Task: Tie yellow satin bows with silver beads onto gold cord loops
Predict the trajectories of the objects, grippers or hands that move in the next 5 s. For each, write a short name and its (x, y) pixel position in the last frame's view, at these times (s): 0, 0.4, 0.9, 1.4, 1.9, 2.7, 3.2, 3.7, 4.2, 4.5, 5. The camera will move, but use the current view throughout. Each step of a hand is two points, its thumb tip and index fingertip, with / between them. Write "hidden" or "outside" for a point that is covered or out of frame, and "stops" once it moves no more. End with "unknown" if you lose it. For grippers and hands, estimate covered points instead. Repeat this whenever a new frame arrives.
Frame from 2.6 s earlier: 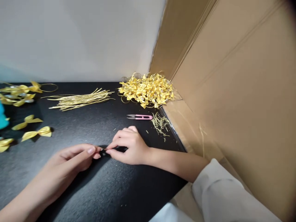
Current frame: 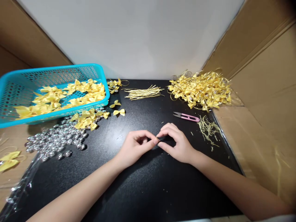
right hand: (158, 142)/(158, 140) (157, 140)/(161, 143) (158, 138)/(162, 141) (159, 137)/(161, 141) (159, 140)/(161, 142) (162, 136)/(163, 139) (160, 134)/(163, 137) (161, 134)/(163, 136) (163, 138)/(163, 129) (157, 143)/(160, 133) (161, 141)/(162, 133)

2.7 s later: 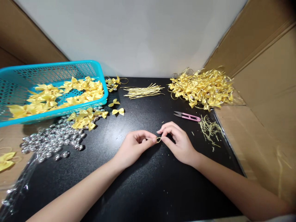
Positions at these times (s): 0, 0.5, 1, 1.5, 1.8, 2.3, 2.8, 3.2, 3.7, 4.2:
short gold cord: (158, 139) (159, 137) (159, 140) (159, 139) (157, 139) (159, 141) (154, 141) (150, 140) (153, 147) (153, 150)
left hand: (158, 140)/(157, 142) (158, 140)/(157, 141) (159, 142)/(157, 144) (157, 140)/(155, 145) (157, 138)/(154, 143) (158, 140)/(153, 145) (157, 142)/(153, 145) (156, 144)/(148, 140) (158, 155)/(151, 141) (157, 153)/(147, 141)
right hand: (162, 137)/(163, 140) (160, 135)/(163, 137) (162, 134)/(164, 137) (163, 139)/(163, 129) (157, 144)/(160, 134) (161, 142)/(163, 134) (160, 147)/(159, 134) (161, 141)/(159, 133) (161, 143)/(156, 148) (155, 151)/(153, 153)

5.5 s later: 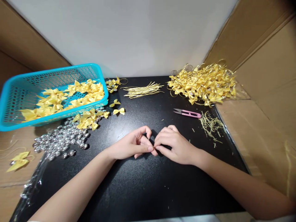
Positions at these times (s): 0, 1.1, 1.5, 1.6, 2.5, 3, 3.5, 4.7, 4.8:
short gold cord: (154, 147) (160, 114) (155, 116) (154, 116) (154, 110) (153, 108) (151, 106) (154, 107) (153, 107)
left hand: (155, 148)/(148, 140) (166, 126)/(159, 131) (158, 126)/(153, 131) (157, 125)/(153, 131) (150, 114)/(147, 122) (148, 107)/(149, 111) (148, 106)/(150, 112) (154, 111)/(155, 119) (155, 111)/(156, 119)
right hand: (157, 146)/(157, 150) (169, 109)/(167, 120) (159, 113)/(159, 122) (159, 113)/(159, 123) (165, 103)/(167, 112) (155, 110)/(163, 116) (152, 109)/(158, 113) (157, 103)/(155, 105) (156, 106)/(153, 108)

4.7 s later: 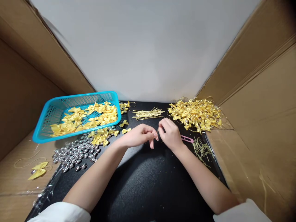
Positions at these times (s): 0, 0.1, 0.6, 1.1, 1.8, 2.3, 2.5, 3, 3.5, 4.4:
short gold cord: (158, 133) (157, 133) (157, 129) (156, 135) (153, 141) (154, 141) (153, 141) (152, 142) (149, 148) (158, 148)
pink thread snips: (186, 139) (186, 139) hidden hidden (180, 136) (172, 132) (166, 138) (162, 137) (215, 128) (223, 145)
left hand: (158, 137)/(158, 143) (158, 137)/(158, 143) (154, 135)/(154, 140) (153, 136)/(153, 143) (150, 142)/(151, 148) (151, 141)/(151, 147) (150, 142)/(151, 147) (151, 143)/(150, 149) (151, 141)/(149, 147) (161, 151)/(158, 158)
right hand: (160, 129)/(159, 131) (159, 131)/(157, 133) (164, 125)/(161, 125) (155, 136)/(153, 138) (186, 143)/(186, 137) (176, 139)/(176, 136) (169, 142)/(168, 140) (166, 139)/(163, 139) (211, 130)/(213, 129) (160, 149)/(158, 149)

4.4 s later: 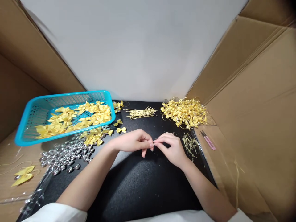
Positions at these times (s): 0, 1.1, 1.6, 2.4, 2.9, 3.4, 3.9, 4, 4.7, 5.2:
long gold cord: (237, 182) (237, 182) (237, 182) (237, 182) (237, 182) (237, 182) (237, 182) (252, 197) hidden (176, 165)
left hand: (155, 146)/(153, 153) (158, 136)/(157, 139) (181, 172)/(171, 175) (169, 147)/(167, 148) (169, 147)/(168, 149) (169, 146)/(167, 148) (169, 147)/(167, 149) (169, 147)/(167, 149) (173, 150)/(173, 150) (159, 126)/(159, 124)
right hand: (154, 144)/(153, 145) (197, 149)/(195, 145) (177, 166)/(175, 168) (232, 154)/(231, 156) (231, 156)/(227, 156) (272, 165)/(267, 161) (230, 163)/(230, 160) (229, 162)/(230, 163) (255, 154)/(248, 161) (168, 135)/(165, 140)

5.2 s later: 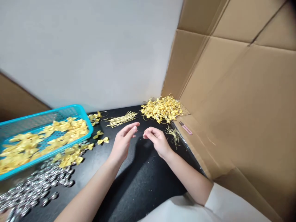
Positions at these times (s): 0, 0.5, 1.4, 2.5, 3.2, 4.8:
long gold cord: (148, 151) (129, 147) (112, 156) (118, 163) (121, 146) (132, 164)
left hand: (136, 126)/(137, 124) (140, 131)/(144, 130) (81, 115)/(78, 117) (65, 118)/(56, 118) (70, 118)/(64, 117) (102, 124)/(100, 122)
right hand: (145, 131)/(144, 137) (143, 131)/(141, 136) (150, 158)/(154, 162) (169, 179)/(165, 182) (166, 160)/(164, 162) (163, 202)/(162, 210)

